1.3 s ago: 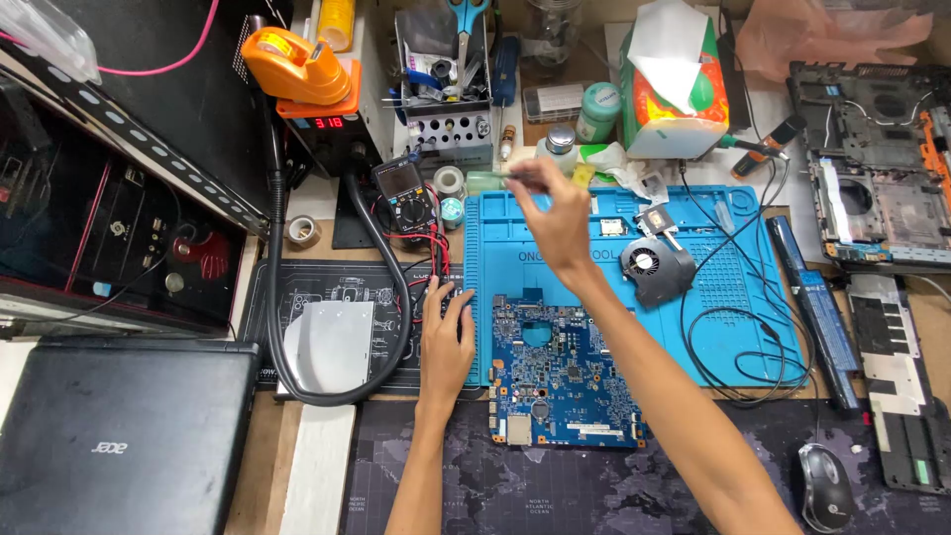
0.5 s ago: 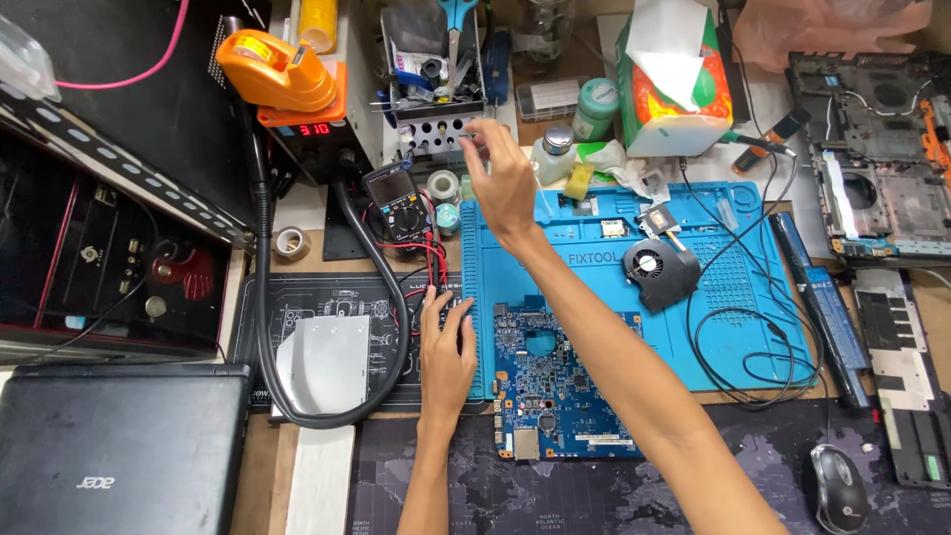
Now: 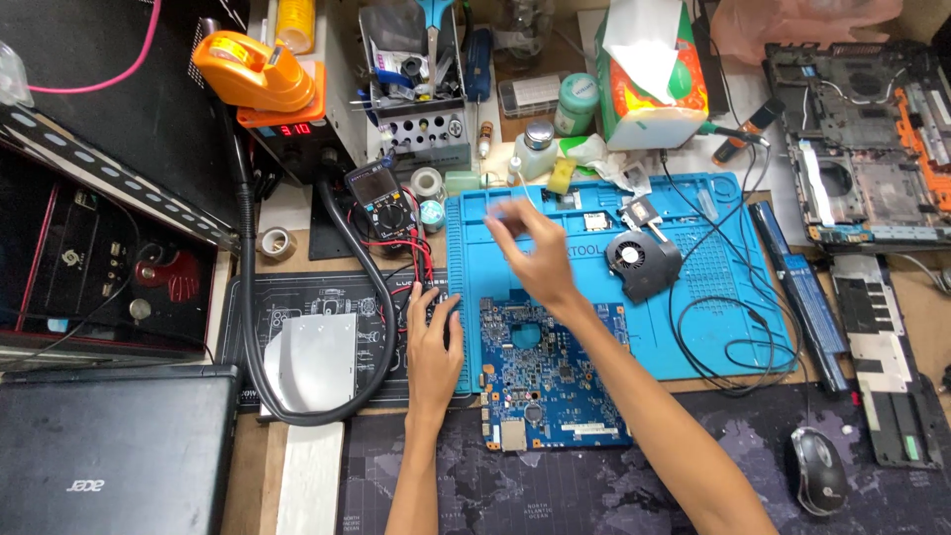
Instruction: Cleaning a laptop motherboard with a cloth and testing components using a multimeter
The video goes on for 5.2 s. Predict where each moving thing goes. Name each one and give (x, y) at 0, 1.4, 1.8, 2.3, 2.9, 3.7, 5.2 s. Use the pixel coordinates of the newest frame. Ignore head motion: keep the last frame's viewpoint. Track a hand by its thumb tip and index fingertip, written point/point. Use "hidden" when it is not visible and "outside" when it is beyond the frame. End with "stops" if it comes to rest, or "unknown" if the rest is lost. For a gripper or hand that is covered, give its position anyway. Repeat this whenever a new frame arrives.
black cooling fan with heatsink: (643, 262) (643, 262) (656, 260) (694, 259) (764, 291) stops
crumpled white tissue: (609, 160) (609, 160) (609, 160) (609, 160) (609, 160) (609, 188) (559, 336)
small yellow sponge: (562, 174) (562, 174) (562, 174) (562, 174) (562, 174) (558, 192) (573, 215)
left hand: (454, 314)/(458, 298) (462, 316)/(465, 302) (464, 314)/(467, 300) (463, 315)/(467, 300) (462, 315)/(466, 299) (463, 315)/(466, 299) (565, 351)/(560, 322)
right hand: (485, 221)/(482, 214) (643, 311)/(647, 352) (612, 266)/(655, 217) (638, 271)/(684, 219) (609, 239)/(636, 202) (625, 216)/(626, 203) (583, 343)/(573, 325)

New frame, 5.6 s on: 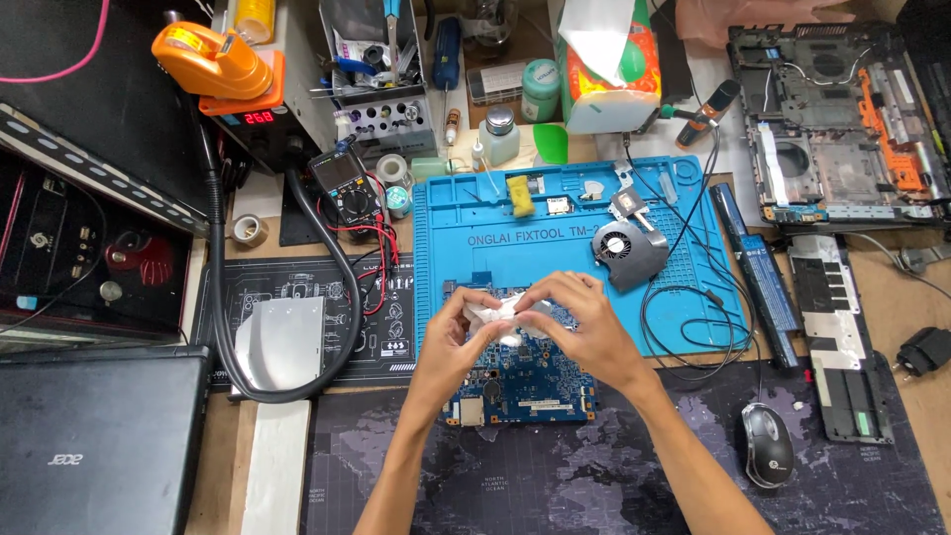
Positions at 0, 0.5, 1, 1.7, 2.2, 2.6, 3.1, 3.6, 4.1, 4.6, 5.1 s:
crumpled white tissue: (502, 314) (526, 319) (535, 342) (541, 348) (541, 350) (541, 331) (553, 317) (552, 306) (530, 307) (512, 313) (506, 309)
left hand: (509, 328)/(502, 306) (516, 331)/(512, 313) (526, 343)/(528, 324) (526, 344)/(533, 323) (515, 335)/(517, 323) (479, 327)/(488, 315) (436, 301)/(448, 291) (436, 301)/(450, 293) (443, 306)/(452, 298) stops
right hand: (520, 317)/(515, 310) (615, 246)/(618, 212) (522, 356)/(514, 316) (551, 339)/(535, 326) (527, 364)/(520, 335) (553, 339)/(539, 323) (565, 326)/(566, 319) (563, 319)/(557, 308) (536, 318)/(529, 308) (528, 344)/(511, 320) (516, 346)/(505, 321)

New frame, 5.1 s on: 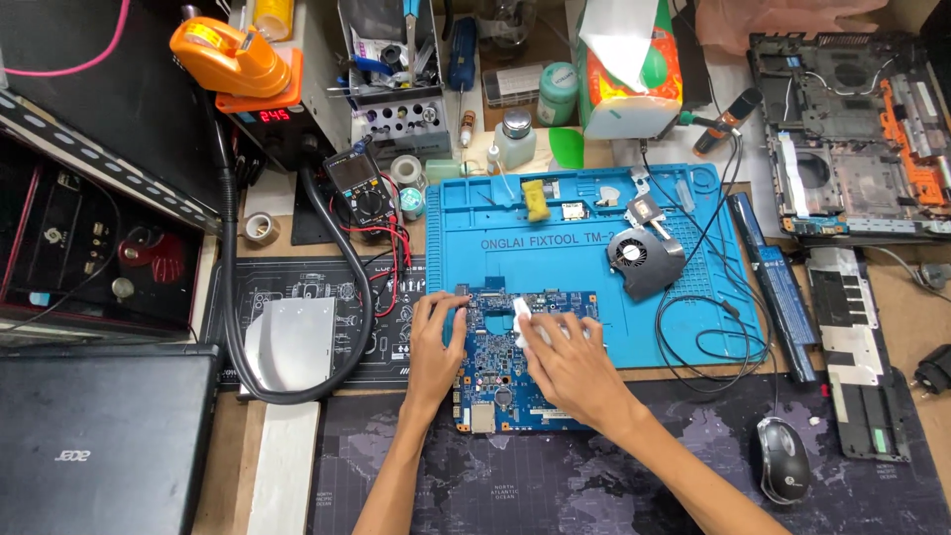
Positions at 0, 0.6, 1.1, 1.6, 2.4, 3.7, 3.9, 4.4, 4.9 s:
right hand: (529, 353)/(518, 327) (535, 355)/(517, 330) (552, 339)/(530, 329) (549, 337)/(529, 331) (556, 331)/(536, 327) (554, 336)/(535, 334) (552, 335)/(536, 333) (552, 336)/(535, 339) (547, 328)/(536, 332)

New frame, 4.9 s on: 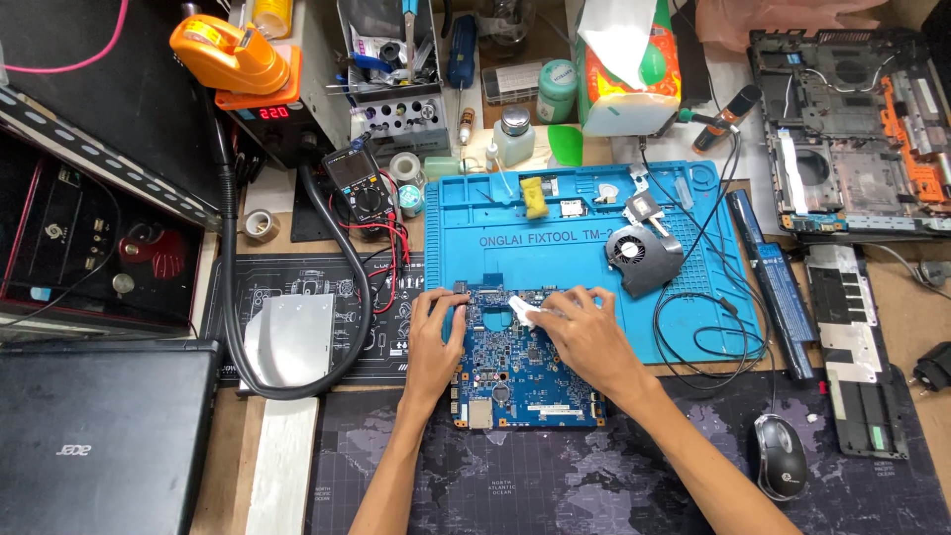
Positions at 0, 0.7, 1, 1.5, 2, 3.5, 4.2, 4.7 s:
crumpled white tissue: (523, 311) (523, 311) (526, 308) (517, 318) (537, 303) (528, 319) (531, 307) (592, 252)
right hand: (545, 324)/(533, 328) (548, 325)/(536, 327) (549, 321)/(538, 325) (539, 330)/(528, 331) (556, 318)/(543, 321) (550, 336)/(539, 335) (558, 324)/(539, 322) (598, 272)/(597, 259)

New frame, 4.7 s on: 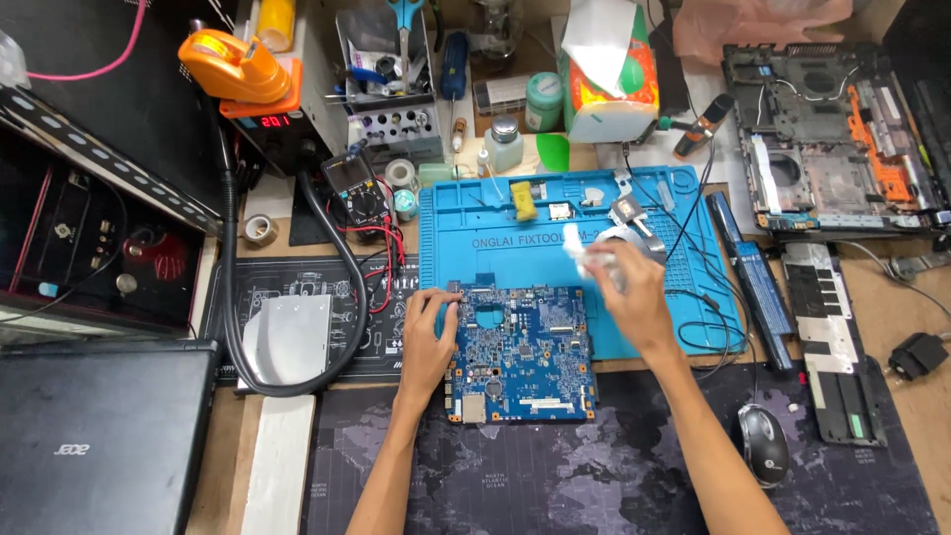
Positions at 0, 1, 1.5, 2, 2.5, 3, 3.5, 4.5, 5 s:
red multimeter probe: (388, 221) (380, 217) (382, 199) (351, 178) (309, 202) (369, 234) (476, 372) (432, 447) (507, 402)
black multimeter probe: hidden hidden (394, 209) (362, 174) (325, 196) (371, 228) (469, 375) (580, 364) (520, 423)
left hand: (451, 308)/(461, 302) (404, 296)/(417, 295) (407, 297)/(419, 296) (409, 296)/(419, 293) (409, 298)/(419, 296) (406, 304)/(415, 291) (489, 384)/(487, 352) (429, 429)/(443, 408) (505, 416)/(520, 388)
right hand: (584, 267)/(583, 255) (383, 220)/(397, 233) (382, 212)/(390, 213) (366, 190)/(366, 183) (327, 207)/(320, 198) (396, 245)/(379, 233) (499, 391)/(481, 359) (566, 370)/(552, 363) (524, 422)/(495, 393)

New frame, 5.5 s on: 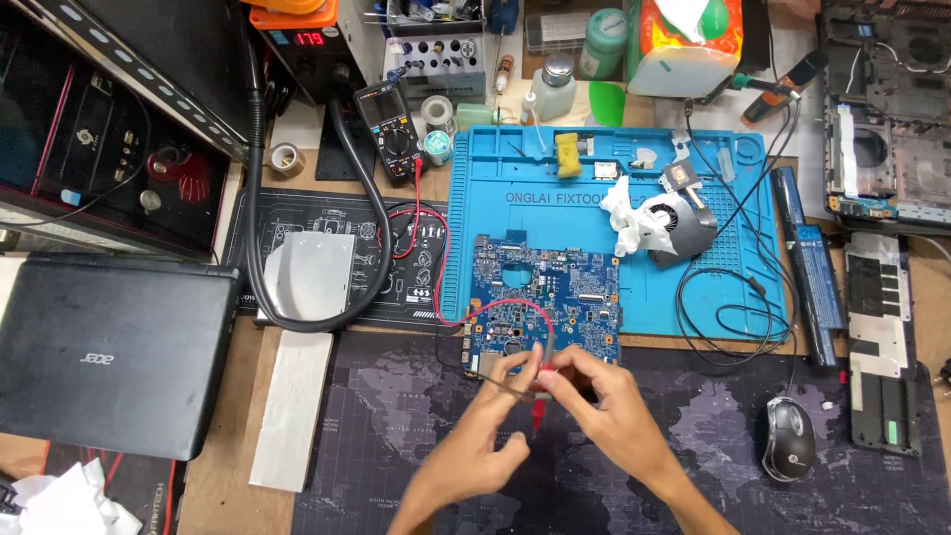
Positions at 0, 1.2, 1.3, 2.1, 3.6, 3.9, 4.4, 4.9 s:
red multimeter probe: (541, 398) (133, 484) (124, 491) (525, 427) (839, 291) (675, 288) (587, 269) (586, 281)
black multimeter probe: (572, 386) (865, 348) (883, 360) (555, 391) (136, 437) (366, 316) (508, 246) (511, 269)
left hand: (522, 435)/(545, 346) (66, 525)/(104, 486) outside/(48, 481) (512, 412)/(549, 407) (34, 479)/(44, 443) (390, 334)/(340, 299) (499, 241)/(498, 241) (522, 270)/(511, 266)
right hand: (542, 377)/(536, 384) (891, 337)/(865, 340) (932, 348)/(916, 366) (557, 402)/(532, 395) (886, 277)/(859, 279) (683, 278)/(679, 289) (573, 274)/(571, 259) (575, 282)/(571, 279)

